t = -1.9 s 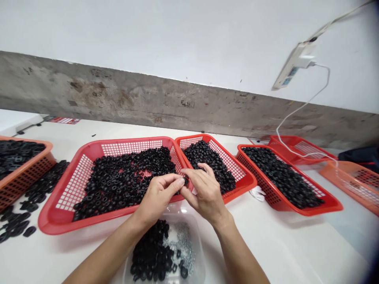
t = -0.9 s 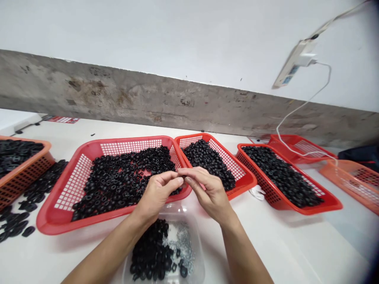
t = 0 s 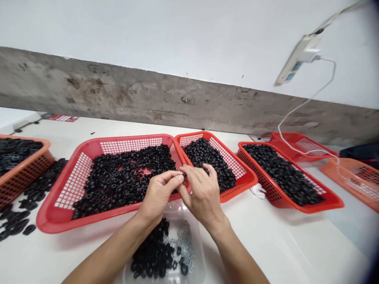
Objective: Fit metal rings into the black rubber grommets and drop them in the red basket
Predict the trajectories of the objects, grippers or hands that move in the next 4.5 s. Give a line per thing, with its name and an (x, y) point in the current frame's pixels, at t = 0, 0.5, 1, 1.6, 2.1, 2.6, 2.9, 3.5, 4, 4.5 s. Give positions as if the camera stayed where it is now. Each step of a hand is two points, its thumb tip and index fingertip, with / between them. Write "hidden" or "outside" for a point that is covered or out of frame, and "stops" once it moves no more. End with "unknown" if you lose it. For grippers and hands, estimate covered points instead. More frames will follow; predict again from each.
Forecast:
left hand: (184, 176)/(189, 175) (186, 178)/(192, 182) (187, 180)/(193, 179) (190, 184)/(188, 185) (188, 183)/(190, 183) (187, 184)/(190, 183) (187, 182)/(191, 183) (188, 183)/(191, 181) (188, 180)/(192, 185) (183, 172)/(189, 177)
right hand: (180, 180)/(179, 169) (181, 179)/(181, 173) (182, 179)/(183, 176) (180, 184)/(181, 174) (180, 184)/(179, 172) (181, 184)/(178, 174) (179, 188)/(177, 173) (179, 186)/(177, 172) (180, 187)/(175, 171) (181, 182)/(176, 169)

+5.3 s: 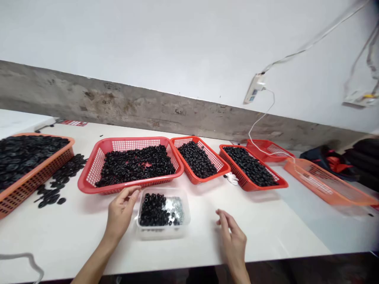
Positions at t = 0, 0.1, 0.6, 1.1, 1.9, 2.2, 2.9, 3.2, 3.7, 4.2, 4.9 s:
black rubber grommet: hidden hidden hidden hidden hidden hidden (173, 200) (173, 194) (170, 190) (178, 205) (179, 204)
left hand: (138, 191)/(140, 189) (130, 199)/(132, 195) (128, 206)/(130, 213) (128, 208)/(131, 201) (130, 218)/(140, 212) (137, 211)/(145, 208) (170, 193)/(177, 193) (172, 194)/(179, 191) (172, 190)/(170, 191) (182, 208)/(182, 206) (188, 207)/(192, 206)
right hand: (222, 216)/(219, 213) (220, 229)/(217, 225) (216, 230)/(212, 224) (212, 226)/(212, 225) (209, 222)/(204, 216) (192, 203)/(187, 200) (177, 204)/(174, 204) (175, 193)/(176, 196) (178, 197)/(175, 200) (187, 214)/(184, 217) (192, 204)/(189, 211)

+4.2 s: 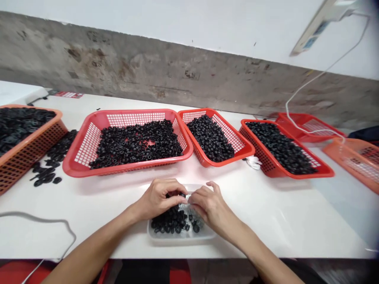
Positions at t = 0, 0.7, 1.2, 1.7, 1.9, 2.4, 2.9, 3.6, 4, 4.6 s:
black rubber grommet: (182, 195) (184, 194) (185, 194) (187, 195) (189, 194) (191, 195) (195, 211) (180, 180) (182, 183) (188, 200)
left hand: (187, 200)/(187, 196) (195, 199)/(200, 197) (187, 195)/(191, 196) (188, 197)/(194, 195) (192, 197)/(195, 191) (193, 196)/(190, 193) (196, 214)/(197, 213) (181, 180)/(180, 176) (183, 183)/(182, 181) (191, 196)/(195, 194)
right hand: (193, 202)/(190, 205) (200, 197)/(196, 202) (195, 199)/(192, 199) (200, 193)/(195, 197) (204, 194)/(199, 196) (199, 200)/(193, 199) (197, 213)/(195, 206) (196, 200)/(188, 203) (192, 202)/(185, 200) (197, 197)/(191, 198)

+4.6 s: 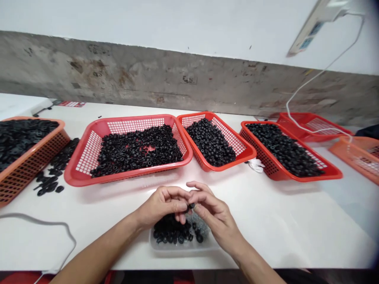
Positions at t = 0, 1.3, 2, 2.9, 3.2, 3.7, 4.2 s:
left hand: (190, 205)/(194, 201) (190, 211)/(190, 206) (192, 209)/(191, 190) (192, 207)/(191, 212) (194, 212)/(194, 213) (196, 214)/(200, 215) (194, 212)/(201, 209)
right hand: (196, 205)/(190, 206) (197, 207)/(188, 202) (198, 203)/(187, 199) (186, 210)/(186, 193) (193, 210)/(188, 195) (190, 210)/(185, 196) (191, 213)/(187, 191)

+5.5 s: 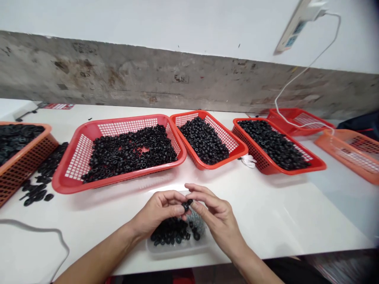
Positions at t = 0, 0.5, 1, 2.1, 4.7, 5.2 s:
left hand: (187, 210)/(187, 205) (185, 206)/(187, 204) (185, 207)/(185, 204) (188, 208)/(192, 205) (164, 176)/(167, 179) (165, 177)/(168, 178)
right hand: (192, 203)/(185, 199) (191, 208)/(183, 198) (185, 211)/(180, 194) (188, 204)/(186, 192) unknown

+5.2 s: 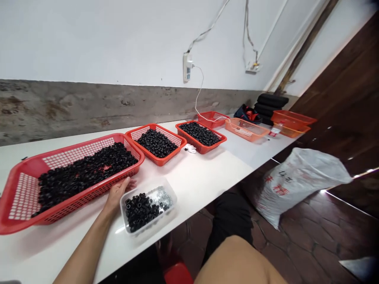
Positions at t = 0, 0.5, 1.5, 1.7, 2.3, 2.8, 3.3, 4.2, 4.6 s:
black rubber grommet: hidden hidden (145, 198) (152, 191) (144, 181) (141, 181) (141, 181) (147, 182) (143, 187)
small metal ring: hidden hidden hidden hidden hidden hidden hidden (149, 179) (144, 186)
left hand: (132, 178)/(136, 182) (135, 178)/(139, 182) (131, 179)/(138, 182) (136, 182)/(141, 179) (145, 182)/(146, 179) (143, 182)/(142, 181) (143, 183)/(141, 181) (149, 182)/(148, 179) (145, 186)/(145, 183)

